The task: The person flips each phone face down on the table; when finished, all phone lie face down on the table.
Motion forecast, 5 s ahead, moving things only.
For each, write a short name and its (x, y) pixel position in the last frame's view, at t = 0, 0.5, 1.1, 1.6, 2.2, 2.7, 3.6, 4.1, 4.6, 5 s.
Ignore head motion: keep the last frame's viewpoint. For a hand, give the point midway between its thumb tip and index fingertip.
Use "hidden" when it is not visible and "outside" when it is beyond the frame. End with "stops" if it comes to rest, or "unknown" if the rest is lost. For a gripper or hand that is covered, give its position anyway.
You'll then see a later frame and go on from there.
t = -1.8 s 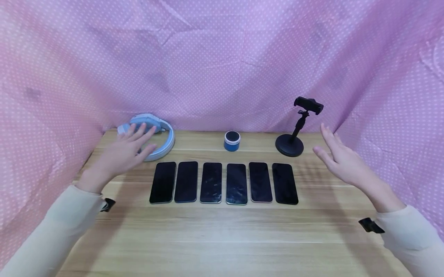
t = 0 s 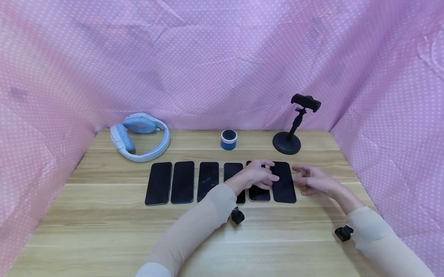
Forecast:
black smartphone: (283, 182) (287, 181) (288, 181) (289, 182) (293, 178) (296, 176) (295, 173) (295, 174) (292, 176) (292, 176)
left hand: (277, 173) (283, 177) (287, 180) (288, 182) (291, 179) (293, 178) (295, 170) (296, 169) (294, 172) (289, 175)
right hand: (294, 174) (294, 174) (295, 175) (296, 174) (300, 169) (305, 169) (302, 166) (299, 168) (295, 172) (294, 173)

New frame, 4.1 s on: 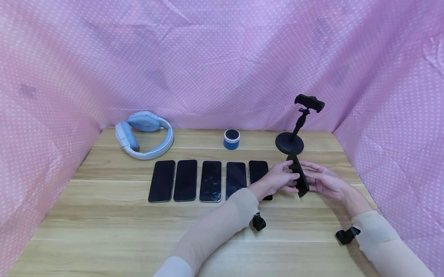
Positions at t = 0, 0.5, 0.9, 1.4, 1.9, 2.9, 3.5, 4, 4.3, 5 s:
left hand: (298, 169) (297, 172) (292, 175) (288, 178) (292, 182) (271, 171) (262, 173) (261, 173) (261, 172) (264, 175)
right hand: (302, 169) (297, 172) (297, 174) (298, 174) (299, 174) (287, 165) (268, 171) (270, 171) (270, 171) (272, 168)

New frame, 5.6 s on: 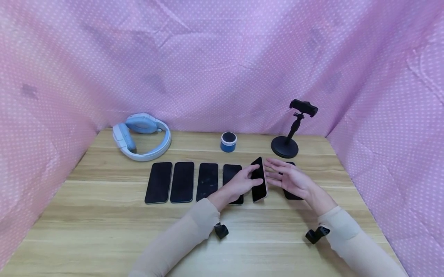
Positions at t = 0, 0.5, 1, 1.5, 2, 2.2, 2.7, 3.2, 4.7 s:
left hand: (261, 174) (263, 174) (263, 172) (263, 172) (259, 173) (257, 176) (256, 177) (256, 180) (228, 174)
right hand: (271, 164) (266, 171) (264, 172) (262, 173) (260, 174) (260, 176) (259, 177) (263, 178) (241, 174)

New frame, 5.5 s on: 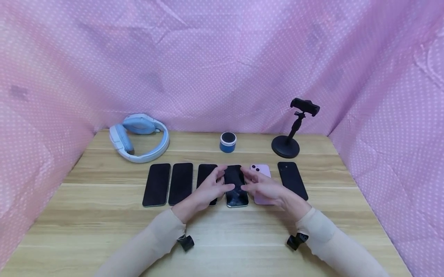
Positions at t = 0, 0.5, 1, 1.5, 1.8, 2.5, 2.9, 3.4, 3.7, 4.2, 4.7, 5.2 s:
right hand: (240, 178) (243, 175) (242, 174) (244, 172) (249, 169) (245, 172) (245, 175) (240, 174) (237, 176) (236, 177) (235, 176) (234, 174)

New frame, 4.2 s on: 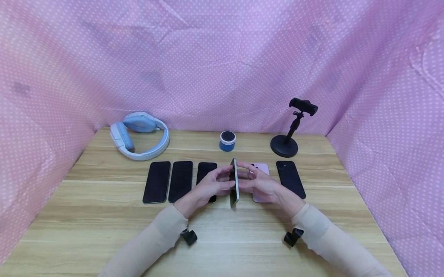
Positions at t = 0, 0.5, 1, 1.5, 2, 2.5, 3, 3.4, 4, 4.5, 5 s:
left hand: (233, 176) (232, 173) (231, 171) (230, 172) (224, 174) (223, 179) (224, 181) (223, 180) (206, 174) (203, 178) (203, 180)
right hand: (236, 175) (235, 174) (233, 172) (232, 172) (231, 174) (230, 177) (231, 179) (231, 179) (219, 174) (209, 180) (210, 181)

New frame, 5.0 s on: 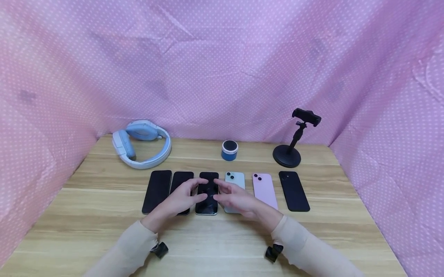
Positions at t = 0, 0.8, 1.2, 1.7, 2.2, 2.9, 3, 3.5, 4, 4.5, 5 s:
left hand: (205, 189) (205, 190) (206, 190) (207, 189) (208, 187) (209, 184) (209, 183) (209, 180) (207, 180) (207, 180) (202, 182)
right hand: (212, 190) (215, 186) (216, 185) (218, 183) (218, 180) (214, 181) (214, 180) (209, 180) (207, 180) (208, 178) (205, 182)

